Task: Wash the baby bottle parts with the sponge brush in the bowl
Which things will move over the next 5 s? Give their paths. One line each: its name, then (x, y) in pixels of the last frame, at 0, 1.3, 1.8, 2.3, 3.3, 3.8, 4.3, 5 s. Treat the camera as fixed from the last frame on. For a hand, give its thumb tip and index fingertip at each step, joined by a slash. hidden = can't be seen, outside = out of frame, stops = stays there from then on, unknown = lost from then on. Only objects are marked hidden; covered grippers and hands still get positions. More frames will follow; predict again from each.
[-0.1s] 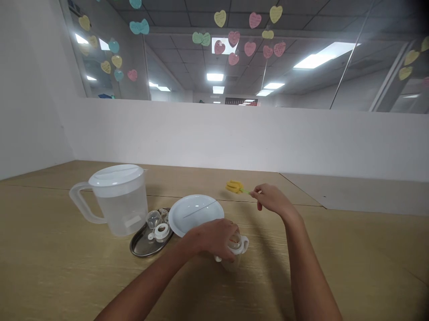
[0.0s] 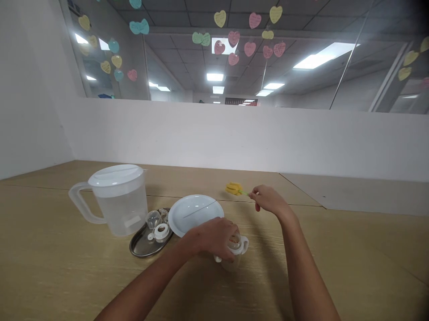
yellow sponge brush with green handle: (245, 193) (237, 220) stops
thin wire straw brush: (200, 210) (200, 210) (200, 210) (201, 210) (220, 188) (222, 185) (222, 181) (219, 178)
bottle straw with disc and weighted ball: (158, 225) (158, 225) (158, 225) (156, 223) (156, 219) (158, 209) (193, 190) (196, 192)
left hand: (232, 261)/(236, 243) (165, 202)/(164, 189) (167, 210)/(172, 199) (162, 215)/(165, 213) (159, 209)/(161, 208) (159, 202)/(163, 196) (194, 192)/(199, 181) (197, 193)/(206, 182)
right hand: (252, 195)/(253, 202) (243, 216)/(245, 220) (220, 204)/(215, 204) (223, 203)/(218, 205) (244, 184)/(236, 183) (245, 181)/(239, 181) (255, 167)/(260, 159) (250, 174)/(247, 167)

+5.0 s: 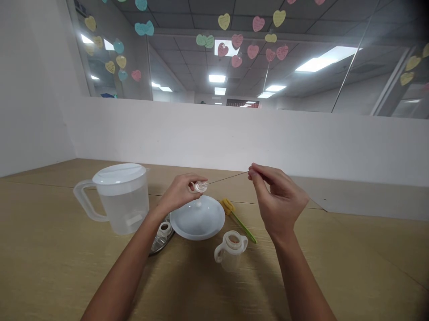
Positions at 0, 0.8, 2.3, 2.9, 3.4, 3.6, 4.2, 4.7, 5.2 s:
thin wire straw brush: (227, 177) (224, 179) (213, 191) (213, 192) (224, 185) (227, 182) (244, 179) (248, 176) (249, 174)
bottle straw with disc and weighted ball: (199, 192) (199, 190) (206, 197) (209, 197) (212, 195) (217, 189) (223, 191) (218, 187) (215, 185)
left hand: (200, 193)/(208, 182) (199, 192)/(209, 178) (211, 202)/(217, 191) (215, 200)/(218, 189) (220, 198)/(219, 176) (221, 196)/(222, 189) (223, 196)/(223, 195) (217, 191)/(217, 189) (214, 189)/(214, 187)
right hand: (253, 175)/(250, 168) (253, 177)/(242, 173) (226, 186)/(215, 173) (222, 186)/(211, 176) (224, 185)/(217, 175) (233, 179)/(230, 169) (260, 170)/(263, 161) (270, 168)/(274, 160) (272, 167)/(276, 160)

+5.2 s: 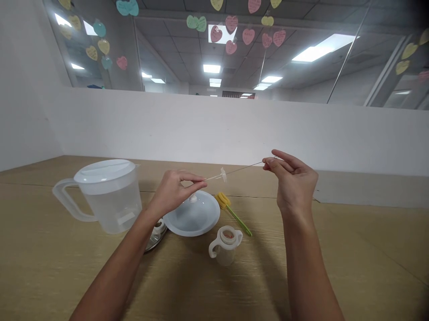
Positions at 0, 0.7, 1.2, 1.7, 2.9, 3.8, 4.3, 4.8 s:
thin wire straw brush: (244, 168) (253, 164) (250, 164) (249, 159) (252, 160) (252, 162) stops
bottle straw with disc and weighted ball: (207, 180) (199, 178) (198, 175) (199, 174) (201, 175) (199, 174) (199, 175) (199, 179)
left hand: (207, 184)/(207, 182) (200, 180)/(198, 178) (199, 178)/(195, 175) (201, 180)/(198, 176) (203, 181)/(201, 179) (200, 178)/(198, 178) (201, 179)/(201, 177) (205, 177)/(210, 178)
right hand: (269, 159)/(272, 152) (289, 156)/(295, 150) (287, 155)/(292, 149) (287, 153)/(294, 147) stops

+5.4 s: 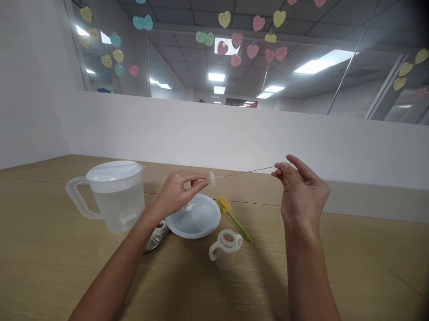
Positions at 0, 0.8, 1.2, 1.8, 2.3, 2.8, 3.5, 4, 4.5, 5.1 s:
thin wire straw brush: (248, 171) (240, 173) (237, 175) (228, 179) (221, 183) (240, 181) (254, 187) (235, 188) (210, 206) (206, 222)
bottle straw with disc and weighted ball: (202, 183) (204, 185) (206, 188) (206, 189) (208, 189) (216, 193) (189, 184) (192, 184) (194, 191) (210, 193)
left hand: (208, 182)/(211, 181) (208, 186)/(211, 186) (212, 189)/(213, 194) (212, 190)/(213, 195) (216, 190)/(212, 200) (225, 195)/(216, 210) (200, 178)/(197, 181) (200, 179)/(198, 185) (204, 185)/(203, 192) (219, 194)/(217, 199)
right hand: (283, 163)/(288, 157) (271, 164)/(276, 157) (264, 166)/(269, 157) (243, 172)/(245, 162) (225, 179)/(225, 168) (254, 169)/(254, 162) (266, 169)/(270, 166) (246, 180)/(249, 181) (227, 201)/(229, 202) (217, 186)/(214, 179)

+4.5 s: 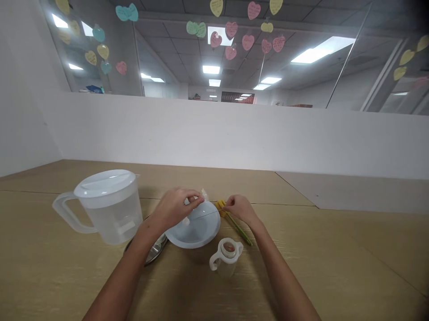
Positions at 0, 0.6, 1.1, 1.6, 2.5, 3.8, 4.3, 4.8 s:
clear baby bottle with white handles: (227, 257) (227, 257) (228, 264) (228, 268) (228, 268) (228, 268) (228, 268) (227, 261)
thin wire straw brush: (209, 213) (205, 244) stops
bottle straw with disc and weighted ball: (191, 203) (208, 208) (238, 223) (201, 217) (197, 227) (205, 213) (230, 223) (233, 233)
left hand: (202, 197)/(200, 203) (218, 208)/(216, 212) (230, 265)/(226, 234) (208, 218)/(205, 205) (195, 226)/(197, 228) (206, 213)/(208, 216) (222, 232)/(223, 216) (236, 269)/(226, 245)
right hand: (226, 207)/(228, 208) (215, 203)/(211, 191) (231, 209)/(231, 204) (203, 217)/(204, 210) (227, 194)/(224, 192) (222, 205)/(217, 199) (228, 217)/(228, 206) (231, 224)/(230, 214)

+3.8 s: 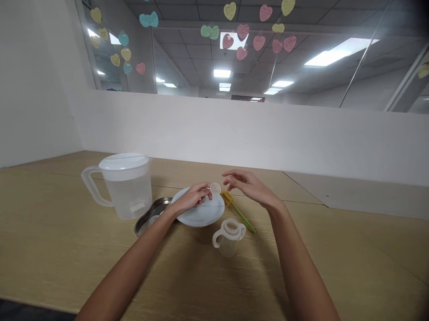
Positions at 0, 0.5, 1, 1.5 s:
clear baby bottle with white handles: (229, 238) (229, 238) (229, 234) (214, 239)
bottle straw with disc and weighted ball: (210, 192) (233, 192) (235, 202) (218, 217)
left hand: (211, 191)/(212, 196) (225, 203)/(227, 193) (236, 242)/(228, 222) (222, 242)/(214, 223)
right hand: (226, 179)/(222, 177) (231, 186)/(231, 179) (233, 193)/(233, 188) (216, 215)/(215, 206)

